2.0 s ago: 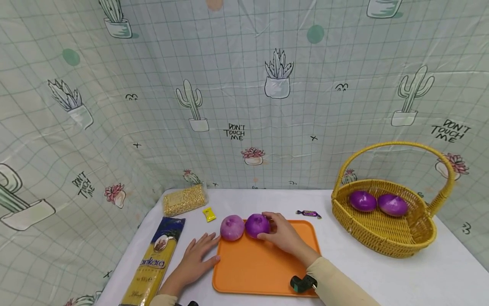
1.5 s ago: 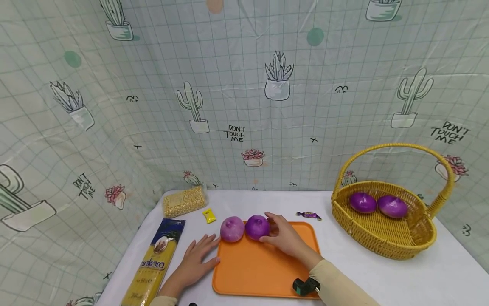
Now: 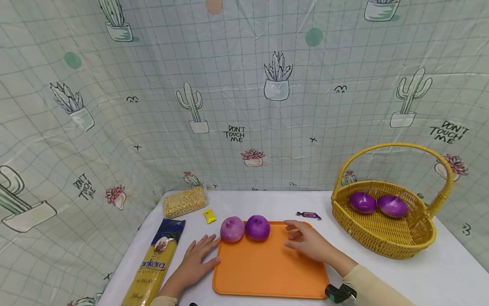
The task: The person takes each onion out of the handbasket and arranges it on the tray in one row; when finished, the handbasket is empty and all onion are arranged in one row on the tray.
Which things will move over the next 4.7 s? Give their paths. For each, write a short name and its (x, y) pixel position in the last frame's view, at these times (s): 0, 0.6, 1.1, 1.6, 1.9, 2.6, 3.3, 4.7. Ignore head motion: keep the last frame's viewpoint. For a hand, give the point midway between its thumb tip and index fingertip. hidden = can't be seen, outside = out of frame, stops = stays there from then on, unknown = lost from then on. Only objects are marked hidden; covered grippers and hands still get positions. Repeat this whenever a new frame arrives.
right hand: (285, 230) (295, 233) (306, 232) (324, 231) (335, 227) (356, 206) (369, 195) (359, 196)

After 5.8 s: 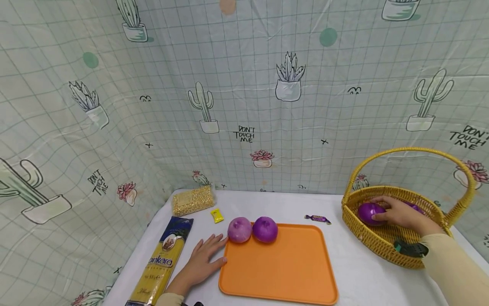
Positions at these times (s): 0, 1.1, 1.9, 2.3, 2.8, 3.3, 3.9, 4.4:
purple onion: (372, 213) (374, 214) (379, 217) (381, 218) (379, 218) (375, 222) (368, 226) (360, 232)
right hand: (371, 207) (373, 209) (378, 212) (381, 213) (380, 213) (375, 216) (368, 221) (361, 226)

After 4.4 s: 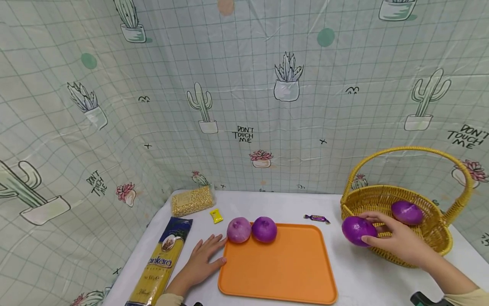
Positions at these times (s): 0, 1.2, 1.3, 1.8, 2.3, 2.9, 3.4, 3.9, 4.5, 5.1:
purple onion: (359, 231) (342, 242) (341, 242) (330, 242) (321, 240) (308, 235) (298, 232) (292, 231) stops
right hand: (359, 225) (341, 235) (339, 236) (329, 237) (321, 234) (308, 229) (299, 227) (293, 226) stops

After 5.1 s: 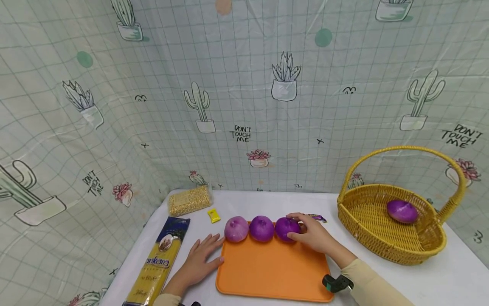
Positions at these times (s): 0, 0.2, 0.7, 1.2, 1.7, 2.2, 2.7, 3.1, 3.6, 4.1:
right hand: (288, 225) (288, 224) (289, 224) (291, 224) (298, 225) (303, 227) (312, 228) (324, 228) (341, 225) (361, 218)

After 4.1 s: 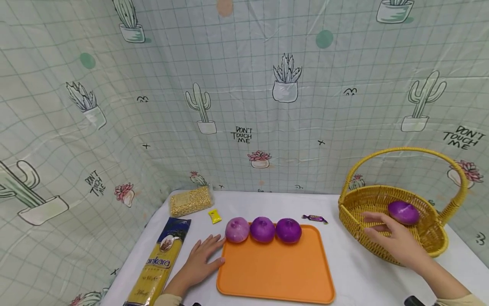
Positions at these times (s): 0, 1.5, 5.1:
right hand: (362, 220) (401, 202) unknown

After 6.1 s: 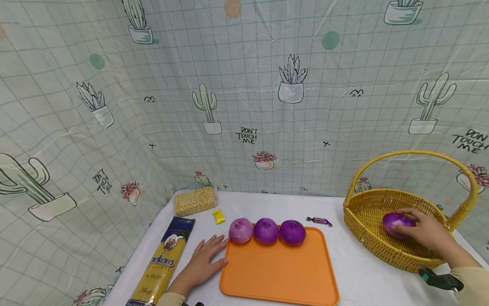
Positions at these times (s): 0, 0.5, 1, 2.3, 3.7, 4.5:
purple onion: (399, 225) (399, 226) (398, 229) (386, 232) (355, 246) (337, 244)
right hand: (395, 217) (396, 218) (394, 220) (382, 223) (349, 241) (333, 238)

